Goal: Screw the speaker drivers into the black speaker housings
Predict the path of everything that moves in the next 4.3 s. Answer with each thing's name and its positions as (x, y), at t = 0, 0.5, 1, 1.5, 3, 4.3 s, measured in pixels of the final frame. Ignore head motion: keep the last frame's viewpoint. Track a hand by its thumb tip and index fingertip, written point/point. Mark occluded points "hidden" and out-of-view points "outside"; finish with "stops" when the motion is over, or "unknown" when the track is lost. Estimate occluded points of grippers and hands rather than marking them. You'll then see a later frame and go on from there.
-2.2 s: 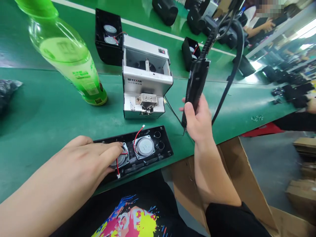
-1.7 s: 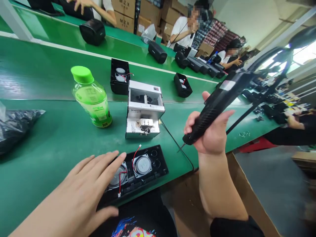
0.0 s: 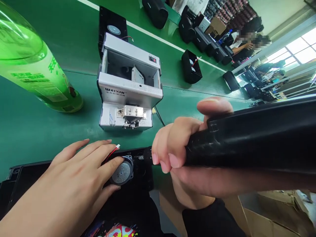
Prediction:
left hand: (107, 173)/(120, 166) (107, 175)/(121, 164) (109, 176)/(121, 164) (113, 176)/(123, 164) (116, 174)/(123, 161) (113, 174)/(123, 161)

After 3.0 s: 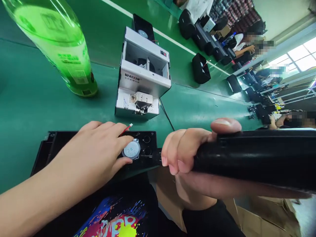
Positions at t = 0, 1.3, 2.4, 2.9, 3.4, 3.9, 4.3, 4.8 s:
black electric screwdriver: (242, 158) (233, 223) hidden hidden (177, 146) (136, 98) hidden hidden
left hand: (123, 156)/(129, 145) (122, 152)/(132, 142) (119, 186)/(134, 168) (118, 184)/(132, 168) (121, 177)/(134, 165) (118, 175)/(127, 161) (101, 164)/(103, 145) (105, 166)/(103, 144)

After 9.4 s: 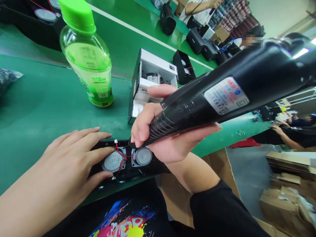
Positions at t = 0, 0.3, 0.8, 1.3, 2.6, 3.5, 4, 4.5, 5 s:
black electric screwdriver: (205, 102) (196, 103) (173, 106) (156, 119) hidden hidden hidden hidden hidden
left hand: (105, 163)/(114, 152) (105, 163)/(114, 152) (108, 163)/(117, 152) (111, 163)/(116, 153) (109, 165)/(118, 151) (111, 165)/(117, 154) (112, 165)/(116, 155) unknown
right hand: (241, 90)/(144, 93) (229, 115)/(136, 96) (174, 119)/(127, 107) (174, 156)/(121, 114) unknown

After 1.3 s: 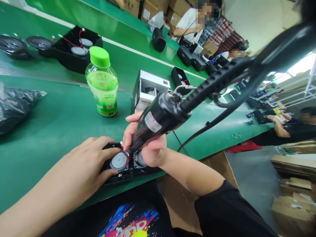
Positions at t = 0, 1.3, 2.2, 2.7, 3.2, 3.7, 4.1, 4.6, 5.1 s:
black electric screwdriver: (153, 122) (191, 162) (177, 201) (199, 134) (215, 83) (218, 110) (141, 109) (125, 115) (125, 114)
right hand: (164, 143)/(128, 120) (234, 173)/(165, 144) (158, 192)/(132, 188) unknown

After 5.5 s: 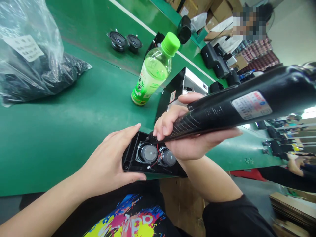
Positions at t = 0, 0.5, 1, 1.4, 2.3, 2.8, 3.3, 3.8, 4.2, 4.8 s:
black electric screwdriver: (227, 110) (313, 123) outside (269, 99) (260, 106) (249, 114) (225, 113) (230, 163) (217, 113) (280, 114)
left hand: (145, 176)/(138, 126) (137, 144)/(139, 150) (132, 139)/(132, 150) (131, 138)/(131, 148) (144, 155)/(142, 103) (138, 172)/(136, 128) (138, 173)/(135, 128) (137, 174)/(137, 128) (139, 173)/(137, 128) (132, 166)/(132, 126)

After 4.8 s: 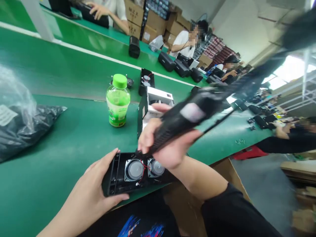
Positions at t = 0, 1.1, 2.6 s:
black electric screwdriver: (183, 118) (191, 181) (165, 232)
left hand: (126, 186)/(114, 149) (129, 190)/(117, 148) (129, 189)/(122, 146)
right hand: (209, 131)/(158, 109) (209, 152)/(180, 162) (130, 216)/(109, 203)

